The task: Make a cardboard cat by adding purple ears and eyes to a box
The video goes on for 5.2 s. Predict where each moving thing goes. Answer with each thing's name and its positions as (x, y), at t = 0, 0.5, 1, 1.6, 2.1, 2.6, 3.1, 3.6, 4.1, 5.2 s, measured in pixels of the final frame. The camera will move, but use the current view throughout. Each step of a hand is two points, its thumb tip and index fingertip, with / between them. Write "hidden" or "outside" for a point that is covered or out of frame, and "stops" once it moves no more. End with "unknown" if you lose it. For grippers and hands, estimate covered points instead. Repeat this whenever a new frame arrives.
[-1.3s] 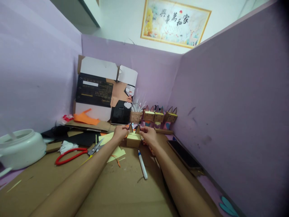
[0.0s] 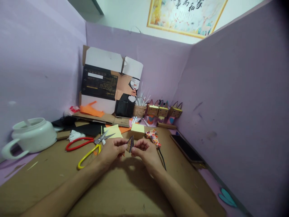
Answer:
black-edged cardboard triangle ear: (130, 144) (126, 140) (130, 146) (129, 148) (130, 148) (130, 148) (130, 148) (131, 145) (133, 148) (128, 157)
black-edged cardboard triangle ear: (131, 144) (127, 140) (131, 146) (130, 148) (131, 148) (131, 148) (131, 148) (132, 145) (134, 149) (130, 155)
left hand: (130, 146)/(130, 145) (126, 141)/(125, 140) (130, 148)/(130, 147) (133, 153)/(134, 151) (133, 152)/(132, 154) (133, 151)/(133, 153) (134, 151)/(133, 153) (132, 149)/(133, 151) (130, 152)/(131, 154) (127, 153)/(127, 153)
right hand: (131, 148)/(136, 147) (136, 147)/(134, 147) (140, 142)/(137, 136) (134, 146)/(133, 142) (134, 147)/(133, 143) (134, 147)/(134, 144) (135, 148)/(135, 144) (136, 146)/(136, 143) (131, 154)/(132, 150) (129, 155)/(130, 156)

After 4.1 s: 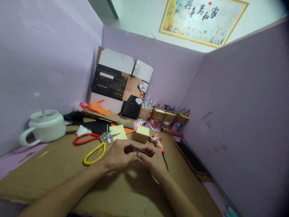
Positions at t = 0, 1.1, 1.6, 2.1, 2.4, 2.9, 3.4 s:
black-edged cardboard triangle ear: (138, 150) (133, 158) (133, 158) (136, 158) (135, 153) (136, 153) (133, 156)
black-edged cardboard triangle ear: (140, 151) (135, 157) (136, 156) (138, 156) (136, 153) (137, 153) (135, 154)
left hand: (135, 153)/(136, 155) (133, 154)/(132, 154) (132, 152)/(133, 153) (137, 152)/(136, 152) (133, 147)/(133, 146) (135, 153)/(134, 154) (133, 148)/(131, 151)
right hand: (136, 155)/(138, 151) (134, 157)/(134, 157) (134, 157)/(135, 157) (134, 157)/(134, 155) (135, 157)/(134, 154) (134, 157)/(133, 156) (140, 148)/(133, 155)

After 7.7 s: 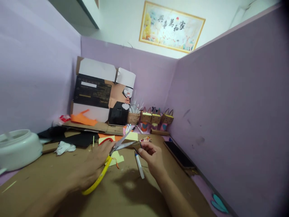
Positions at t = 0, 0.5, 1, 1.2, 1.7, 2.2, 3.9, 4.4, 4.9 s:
black-edged cardboard triangle ear: (136, 146) (134, 150) (133, 150) (133, 150) (133, 150) (134, 152) (131, 158) (131, 155) (136, 147)
black-edged cardboard triangle ear: (137, 146) (135, 150) (135, 150) (135, 150) (135, 150) (136, 151) (132, 157) (132, 155) (137, 147)
red and yellow scissors: hidden (113, 163) (112, 163) (113, 163) (113, 164) hidden (114, 167) (90, 164) (68, 162)
right hand: (138, 150)/(137, 150) (134, 154)/(134, 154) (133, 153)/(134, 153) (134, 153)/(134, 152) (133, 154)/(133, 154) (134, 155)/(133, 156) (130, 157)/(132, 157) (132, 155)/(132, 154) (136, 148)/(137, 148)

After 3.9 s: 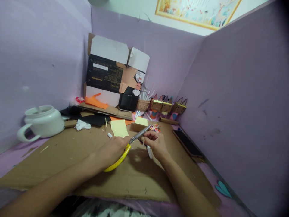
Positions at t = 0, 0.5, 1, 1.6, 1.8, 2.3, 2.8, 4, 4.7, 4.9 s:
black-edged cardboard triangle ear: (141, 139) (145, 135) (154, 129) (161, 129) (162, 129) (157, 138) (159, 134) (148, 134) (105, 121) (105, 121)
black-edged cardboard triangle ear: (142, 139) (144, 136) (151, 130) (153, 130) (153, 130) (144, 140) (149, 135) (146, 137) (137, 139) (137, 139)
red and yellow scissors: (128, 144) (106, 140) (87, 136) stops
right hand: (141, 138)/(142, 139) (143, 137)/(143, 136) (148, 131)/(148, 131) (148, 131)/(148, 131) (147, 131)/(148, 131) (137, 144)/(139, 145) (142, 135)/(143, 131) (142, 136)/(139, 135) (147, 142)/(151, 146) (149, 144)/(151, 147)

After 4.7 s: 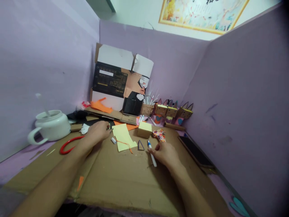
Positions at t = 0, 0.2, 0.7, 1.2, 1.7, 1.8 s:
white marker with blue band: (152, 154) (155, 154) (143, 142) (142, 145) (142, 148) (142, 148)
small white marker cap: (113, 140) (113, 140) (122, 138) (127, 141) (132, 144) (132, 145)
left hand: (111, 133)/(110, 133) (111, 142)/(114, 140) (123, 138)/(122, 140) (128, 142)/(129, 144) (132, 145)/(132, 147) (133, 145)/(132, 148)
right hand: (151, 148)/(156, 152) (154, 150)/(155, 153) (145, 145)/(140, 141) (143, 148)/(138, 144) (142, 149)/(138, 147) (143, 149)/(139, 148)

